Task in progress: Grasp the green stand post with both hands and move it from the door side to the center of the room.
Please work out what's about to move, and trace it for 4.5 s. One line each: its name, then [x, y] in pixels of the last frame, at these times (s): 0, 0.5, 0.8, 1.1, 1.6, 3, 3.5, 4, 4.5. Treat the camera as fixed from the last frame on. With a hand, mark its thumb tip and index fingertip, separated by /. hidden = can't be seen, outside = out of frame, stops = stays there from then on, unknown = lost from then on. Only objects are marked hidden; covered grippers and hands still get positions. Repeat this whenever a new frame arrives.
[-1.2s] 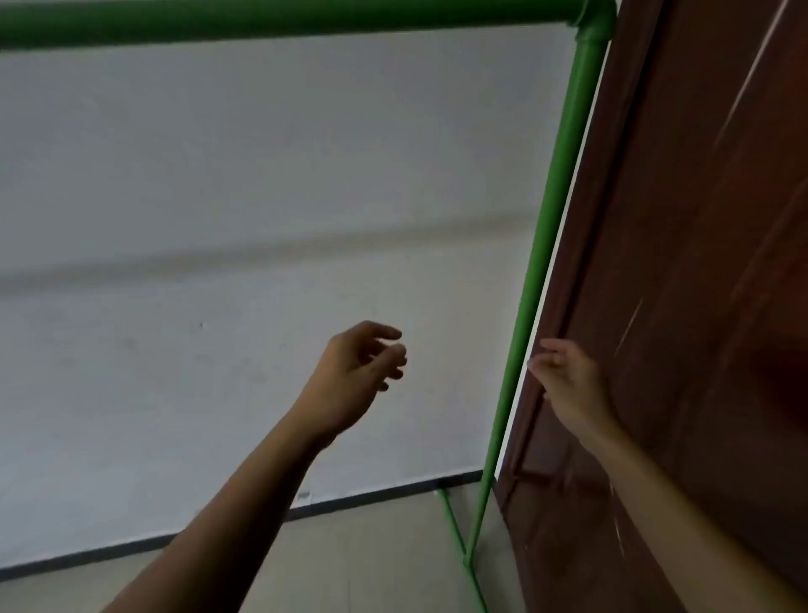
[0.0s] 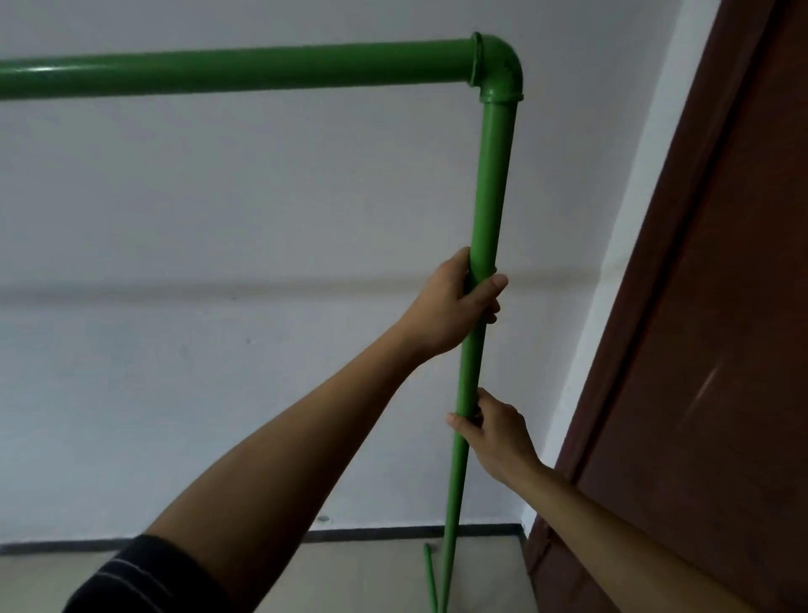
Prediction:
green pipe clothes stand: [482, 259] [215, 292] [17, 328] outside outside outside outside outside outside
left hand: [499, 277]/[487, 280] [232, 318]/[236, 326] [29, 344]/[40, 350] outside outside outside outside outside outside
right hand: [446, 411]/[457, 410] [239, 484]/[264, 480] [84, 534]/[121, 518] outside outside outside outside outside outside

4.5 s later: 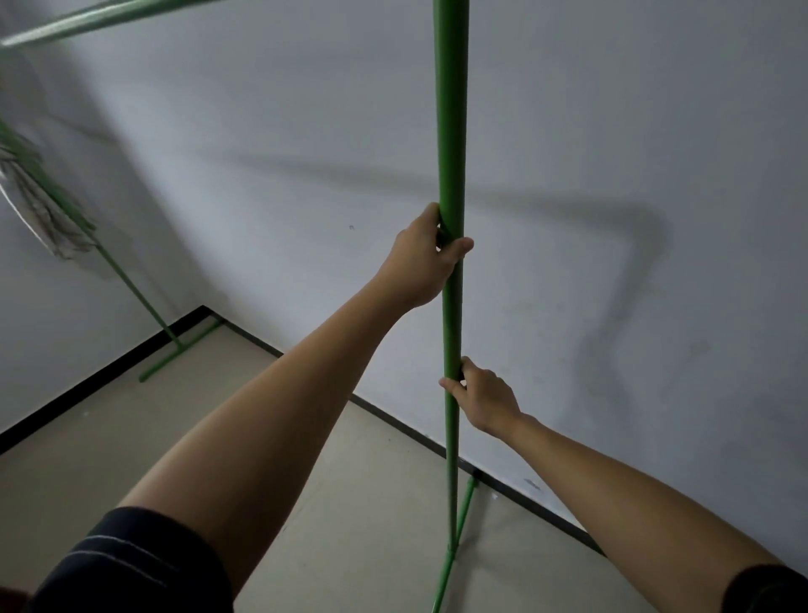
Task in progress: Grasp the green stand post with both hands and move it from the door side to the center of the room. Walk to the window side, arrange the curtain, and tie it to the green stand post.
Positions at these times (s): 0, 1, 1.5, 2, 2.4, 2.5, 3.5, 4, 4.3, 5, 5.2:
green pipe clothes stand: [452, 221] [135, 259] [135, 259] [135, 259] [135, 259] [135, 259] [135, 259] outside outside outside outside
knotted silver patterned curtain: [32, 196] [32, 196] [32, 196] [32, 196] [32, 196] [32, 196] [32, 196] outside outside outside outside
left hand: [466, 239]/[455, 234] outside outside outside outside outside outside outside outside outside outside
right hand: [442, 376]/[452, 377] [283, 570]/[280, 567] [151, 493]/[146, 491] [40, 372]/[38, 371] outside [1, 300]/outside [17, 190]/[18, 189] [9, 149]/[18, 146] [11, 144]/[16, 144] [9, 147]/[15, 147] outside/[2, 123]

